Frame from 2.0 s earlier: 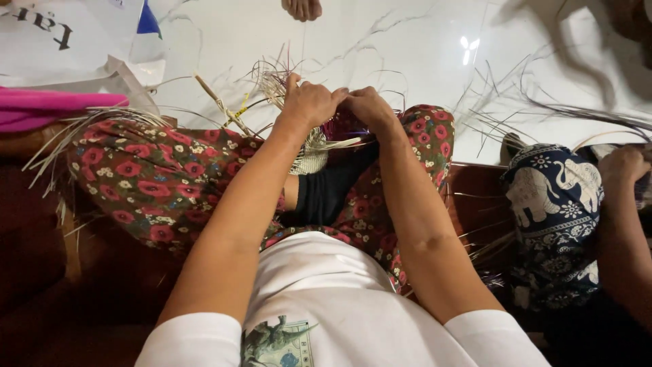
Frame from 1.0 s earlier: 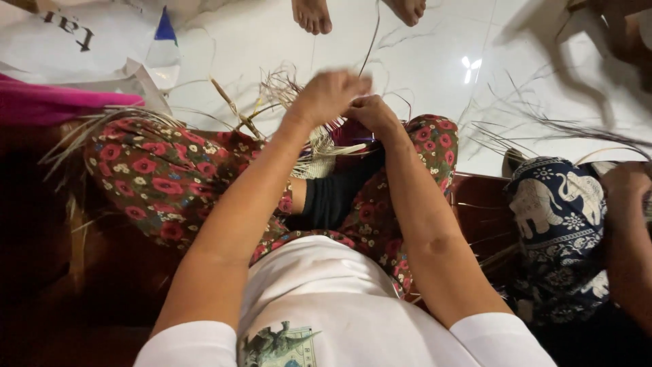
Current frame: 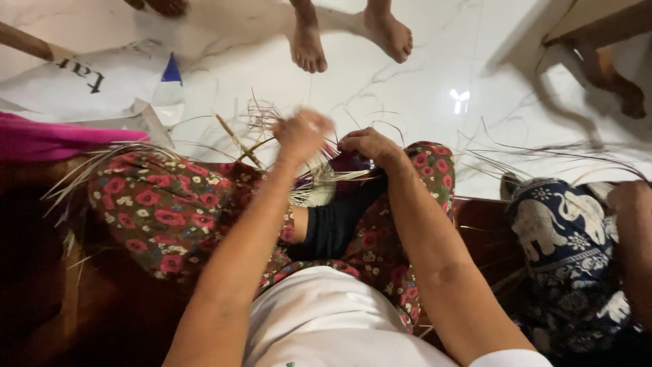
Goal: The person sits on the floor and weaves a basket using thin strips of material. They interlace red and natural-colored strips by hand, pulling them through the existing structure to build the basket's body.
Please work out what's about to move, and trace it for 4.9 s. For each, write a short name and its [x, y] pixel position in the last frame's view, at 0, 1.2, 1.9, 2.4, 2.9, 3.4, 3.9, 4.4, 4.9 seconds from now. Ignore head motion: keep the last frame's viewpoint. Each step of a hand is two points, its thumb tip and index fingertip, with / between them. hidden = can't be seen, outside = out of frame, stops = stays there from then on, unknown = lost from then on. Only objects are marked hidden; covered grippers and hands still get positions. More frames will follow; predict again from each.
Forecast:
partly woven red and natural basket: [336, 175] [328, 177] [324, 171] [326, 175] [328, 176] [328, 180] [326, 182] [326, 181] [322, 188]
left hand: [322, 127]/[323, 130] [305, 169]/[306, 169] [296, 158]/[302, 160] [295, 164]/[300, 163] [303, 193]/[299, 189] [104, 163]/[101, 182] [117, 230]/[112, 232] [309, 177]/[294, 175] [303, 170]/[300, 164]
right hand: [345, 147]/[341, 149] [337, 154]/[336, 138] [336, 146]/[337, 142] [337, 150]/[337, 147] [336, 150]/[335, 147] [338, 150]/[336, 151] [342, 162]/[338, 145] [291, 80]/[268, 81] [318, 172]/[317, 169]

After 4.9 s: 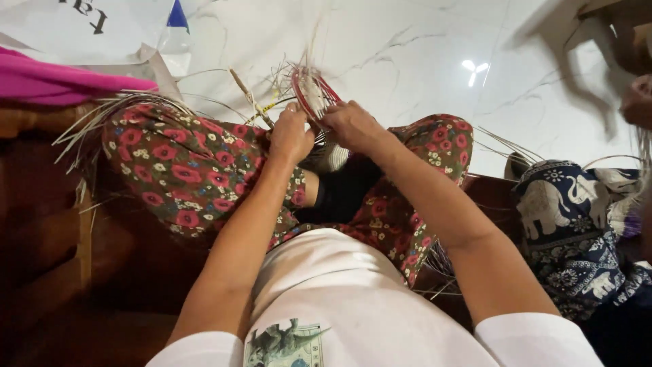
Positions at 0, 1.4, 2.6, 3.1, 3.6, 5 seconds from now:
right hand: [329, 131]/[329, 128] [329, 122]/[332, 122] [333, 133]/[341, 129] [327, 134]/[336, 130] [327, 121]/[334, 118] [325, 119]/[335, 116]

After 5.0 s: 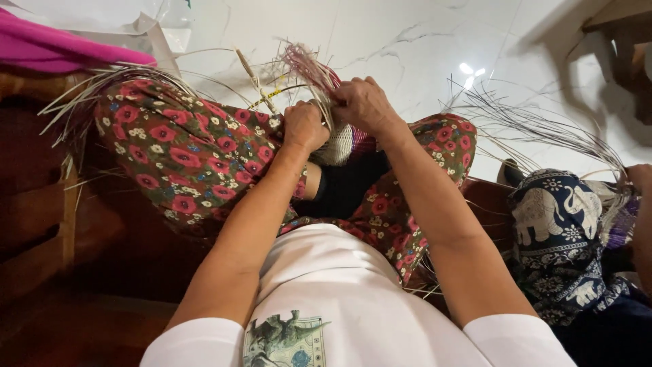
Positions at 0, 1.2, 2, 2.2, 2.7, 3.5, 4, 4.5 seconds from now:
right hand: [332, 112]/[342, 109] [340, 133]/[352, 128] [338, 125]/[348, 120] [335, 122]/[344, 121] [334, 116]/[343, 115] [335, 112]/[341, 110] [339, 126]/[353, 123] [335, 115]/[344, 114]

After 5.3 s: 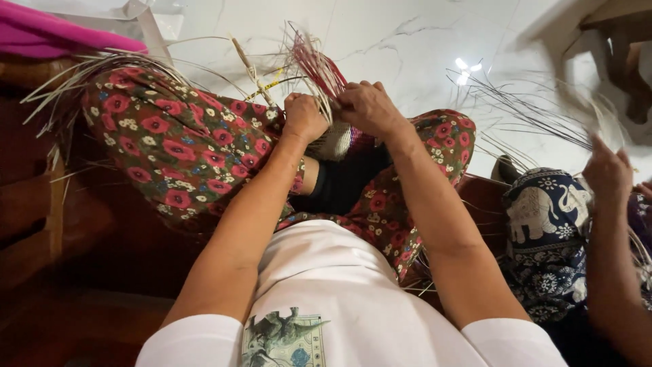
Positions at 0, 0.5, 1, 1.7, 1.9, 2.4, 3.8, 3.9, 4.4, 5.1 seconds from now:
left hand: [325, 114]/[318, 117] [323, 114]/[324, 119] [329, 111]/[323, 119] [328, 115]/[321, 118] [328, 121]/[325, 120] [332, 113]/[328, 116] [332, 114]/[330, 118] [329, 117]/[329, 118] [330, 111]/[329, 115] [332, 120]/[331, 123]
right hand: [337, 117]/[343, 114] [337, 111]/[346, 107] [340, 121]/[349, 122] [342, 120]/[349, 119] [341, 106]/[348, 105] [343, 119]/[351, 117] [348, 117]/[352, 112] [346, 109]/[353, 104] stops

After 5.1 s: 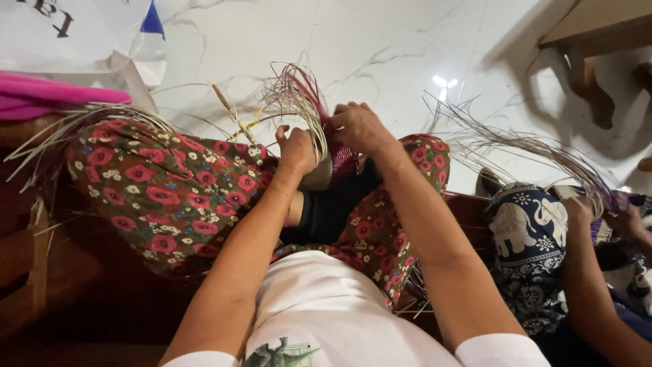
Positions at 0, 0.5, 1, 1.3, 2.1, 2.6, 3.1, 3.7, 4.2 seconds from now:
left hand: [315, 149]/[315, 151] [309, 143]/[311, 145] [318, 141]/[318, 143] [318, 145]/[318, 146] [321, 147]/[320, 145] stops

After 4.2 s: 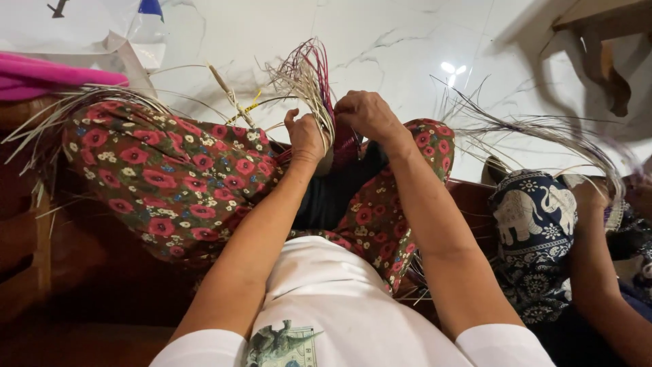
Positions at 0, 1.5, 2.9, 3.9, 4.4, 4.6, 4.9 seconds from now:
right hand: [334, 116]/[332, 112] [310, 135]/[331, 127] [457, 209]/[473, 191] [342, 108]/[340, 108] [345, 114]/[345, 118] [339, 114]/[334, 114] [340, 116]/[335, 117]

